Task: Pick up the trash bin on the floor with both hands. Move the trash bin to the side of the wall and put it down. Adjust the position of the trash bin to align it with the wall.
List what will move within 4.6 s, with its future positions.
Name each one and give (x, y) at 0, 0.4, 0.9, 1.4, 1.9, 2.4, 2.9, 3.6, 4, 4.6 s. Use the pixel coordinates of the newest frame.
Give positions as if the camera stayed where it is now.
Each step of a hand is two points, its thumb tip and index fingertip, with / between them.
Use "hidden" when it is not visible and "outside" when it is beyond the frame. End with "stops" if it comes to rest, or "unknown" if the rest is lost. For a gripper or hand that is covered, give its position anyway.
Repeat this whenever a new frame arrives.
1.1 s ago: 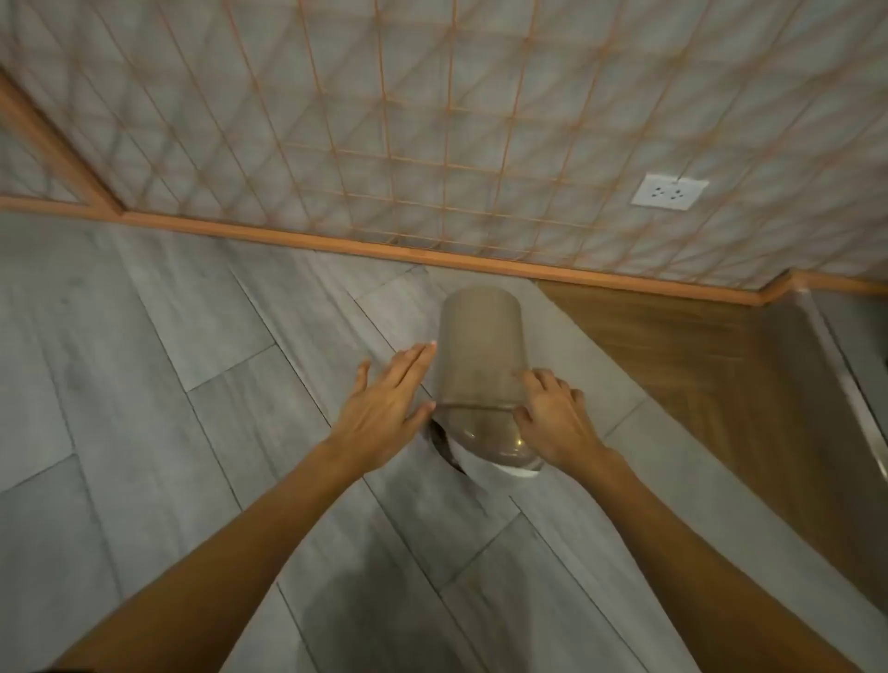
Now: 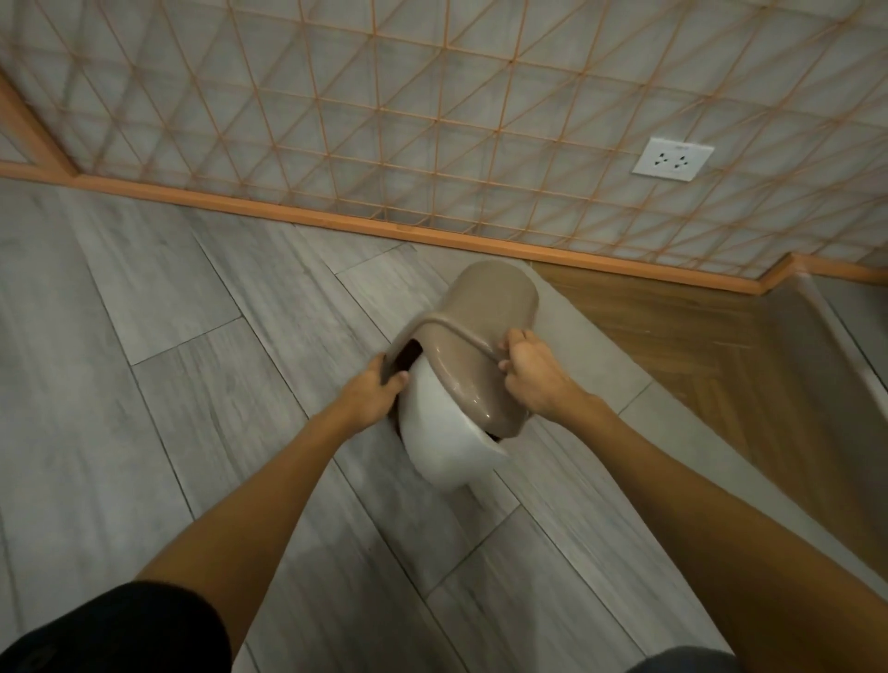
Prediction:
brown trash bin with white swing lid: (465, 372) (453, 363) (459, 336) (489, 327) (496, 324) (488, 322) (487, 294) (493, 240) (491, 226) (492, 225)
left hand: (408, 369)/(391, 355) (373, 353)/(401, 381) (376, 313)/(415, 327) (435, 257)/(433, 279) (456, 219)/(463, 245) (477, 349)/(448, 223) (471, 317)/(467, 209) (471, 241)/(475, 150) (495, 194)/(471, 149) (456, 221)/(475, 141)
right hand: (514, 364)/(507, 355) (506, 354)/(502, 350) (541, 333)/(531, 312) (580, 344)/(568, 317) (588, 338)/(581, 296) (520, 361)/(552, 257) (517, 326)/(543, 225) (518, 253)/(537, 162) (525, 221)/(540, 152) (529, 230)/(540, 148)

